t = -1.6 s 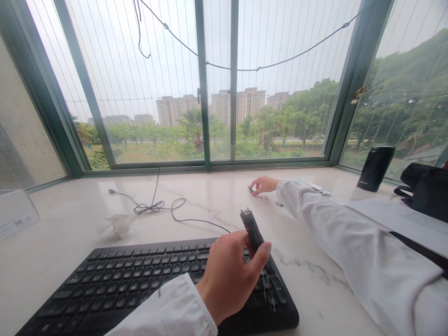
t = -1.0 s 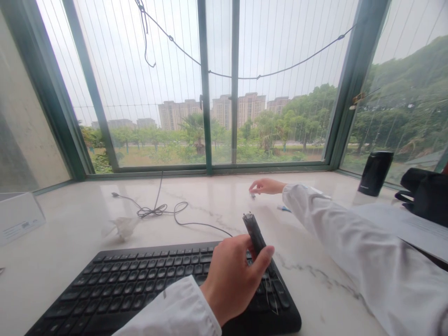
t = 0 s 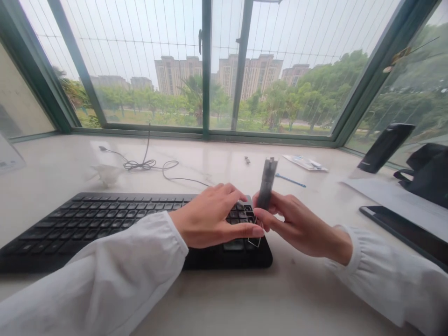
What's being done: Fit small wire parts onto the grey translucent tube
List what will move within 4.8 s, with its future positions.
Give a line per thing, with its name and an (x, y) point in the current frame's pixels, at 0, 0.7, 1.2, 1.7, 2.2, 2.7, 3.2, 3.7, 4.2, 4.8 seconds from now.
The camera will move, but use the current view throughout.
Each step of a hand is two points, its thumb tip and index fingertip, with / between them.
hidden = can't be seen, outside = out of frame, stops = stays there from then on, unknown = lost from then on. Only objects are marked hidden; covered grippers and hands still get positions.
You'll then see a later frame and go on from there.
left hand: (265, 236)/(251, 208) (249, 216)/(255, 225) (257, 223)/(256, 223) (250, 218)/(261, 224) (248, 218)/(254, 225) (247, 218)/(255, 219) (248, 217)/(255, 221) (248, 219)/(261, 218) (258, 226)/(262, 225) (254, 222)/(266, 224)
right hand: (254, 210)/(255, 215) (257, 207)/(254, 216) (247, 210)/(251, 201) (253, 202)/(256, 200) (254, 208)/(255, 203) (262, 226)/(250, 203) (265, 219)/(254, 201) (265, 222)/(256, 207) (265, 228)/(253, 217) (262, 225)/(253, 214)

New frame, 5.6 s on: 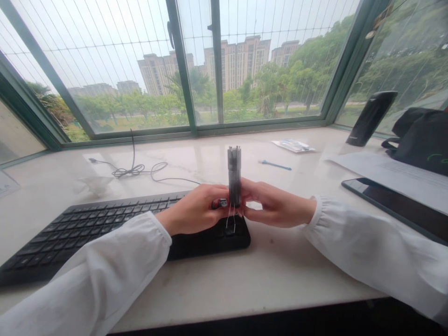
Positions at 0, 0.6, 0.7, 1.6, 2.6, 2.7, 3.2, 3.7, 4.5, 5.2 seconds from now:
grey translucent keycap puller with wire loops: (234, 179) (241, 184) (241, 184) (251, 183) (251, 180) (251, 179) (250, 177) (240, 177) (228, 177) (228, 176)
left hand: (237, 212)/(244, 213) (227, 221)/(233, 203) (225, 235)/(233, 199) (232, 261)/(236, 195) (232, 261)/(237, 195) (232, 262)/(237, 196) (232, 261)/(237, 197) (233, 248)/(237, 199) (236, 204)/(230, 198) (235, 206)/(236, 197)
right hand: (241, 214)/(229, 204) (228, 215)/(229, 213) (228, 214)/(230, 213) (233, 203)/(236, 206) (233, 199)/(237, 206) (234, 200)/(239, 206) (236, 198)/(240, 206) (229, 204)/(233, 206) (236, 205)/(225, 204) (241, 213)/(237, 207)

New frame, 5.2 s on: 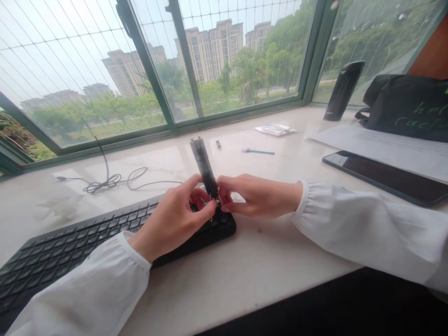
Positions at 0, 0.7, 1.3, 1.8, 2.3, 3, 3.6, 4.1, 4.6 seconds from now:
grey translucent keycap puller with wire loops: (206, 172) (193, 176) (194, 177) (193, 177) (193, 180) (195, 181) (195, 183) (193, 182) (188, 189)
left hand: (217, 202)/(218, 192) (216, 201)/(216, 196) (212, 197)/(216, 194) (206, 197)/(214, 191) (211, 202)/(216, 200) (212, 199)/(215, 198) (207, 203)/(215, 200) (211, 203)/(216, 199) (211, 225)/(215, 196)
right hand: (225, 208)/(220, 203) (226, 202)/(221, 203) (222, 202)/(219, 203) (222, 201)/(219, 203) (223, 201)/(212, 206) (219, 196)/(216, 202) (221, 198)/(215, 204) (219, 200)/(224, 206) (221, 202)/(220, 206)

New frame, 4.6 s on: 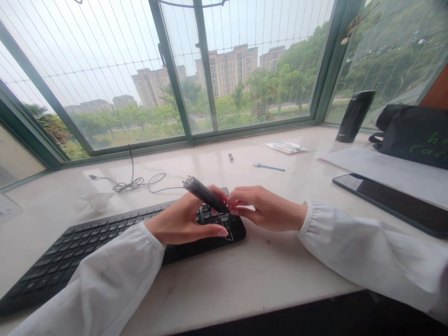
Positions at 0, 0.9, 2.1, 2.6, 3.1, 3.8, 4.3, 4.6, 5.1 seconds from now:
grey translucent keycap puller with wire loops: (209, 197) (213, 191) (221, 181) (226, 181) (227, 180) (238, 164) (244, 156) (247, 155) (274, 167)
left hand: (226, 230)/(230, 205) (232, 211)/(224, 205) (234, 254)/(227, 199) (234, 254)/(226, 199) (234, 253)/(226, 197) (233, 253)/(227, 195) (240, 243)/(240, 219) (242, 246)/(242, 229) (213, 192)/(215, 183)
right hand: (234, 211)/(233, 215) (230, 224)/(233, 215) (214, 201)/(225, 206) (218, 198)/(226, 202) (219, 197)/(231, 206) (231, 175)/(239, 190) (234, 168)/(238, 180) (236, 167)/(239, 179) (235, 171)/(242, 184)

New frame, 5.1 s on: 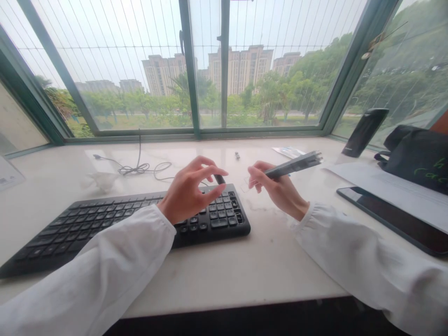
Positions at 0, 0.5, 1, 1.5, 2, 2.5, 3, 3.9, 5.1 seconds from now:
grey translucent keycap puller with wire loops: (288, 168) (279, 181) (289, 166) (276, 158) (255, 169) (252, 171) (254, 170) (258, 166) (261, 163)
long black keycap: (219, 179) (218, 182) (216, 180) (221, 185) (229, 189) (233, 194) (233, 190) (232, 194) (240, 179)
left hand: (224, 185)/(227, 177) (230, 188)/(227, 182) (219, 183)/(225, 174) (223, 188)/(220, 184) (228, 193)/(222, 187) (228, 198)/(236, 192) (229, 202)/(233, 200) (233, 203)/(228, 187) (225, 189)/(229, 179)
right hand: (249, 168)/(253, 182) (239, 186)/(242, 191) (247, 170)/(251, 184) (249, 167)/(253, 186) (236, 182)/(234, 197) (234, 185)/(236, 201) (233, 191)/(239, 198) (235, 186)/(237, 191) (241, 178)/(245, 186)

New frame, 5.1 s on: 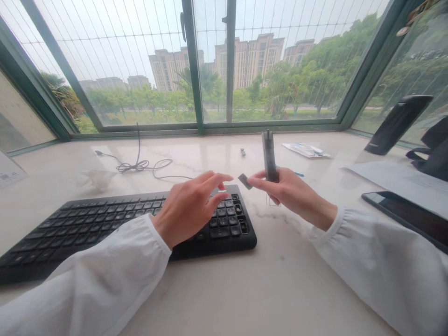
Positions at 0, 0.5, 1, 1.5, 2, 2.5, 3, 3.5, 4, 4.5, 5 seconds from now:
grey translucent keycap puller with wire loops: (270, 162) (277, 155) (262, 146) (264, 145) (250, 142) (258, 142) (251, 143) stops
long black keycap: (245, 181) (258, 167) (245, 160) stops
left hand: (227, 193)/(232, 180) (226, 197)/(219, 204) (216, 190)/(209, 197) stops
right hand: (246, 180)/(251, 189) (258, 165)/(268, 175) (250, 157)/(256, 158) (253, 159)/(258, 159) (245, 158)/(253, 157) (250, 155)/(260, 157) (244, 157)/(256, 156) (242, 156)/(255, 155) (248, 154)/(253, 154) stops

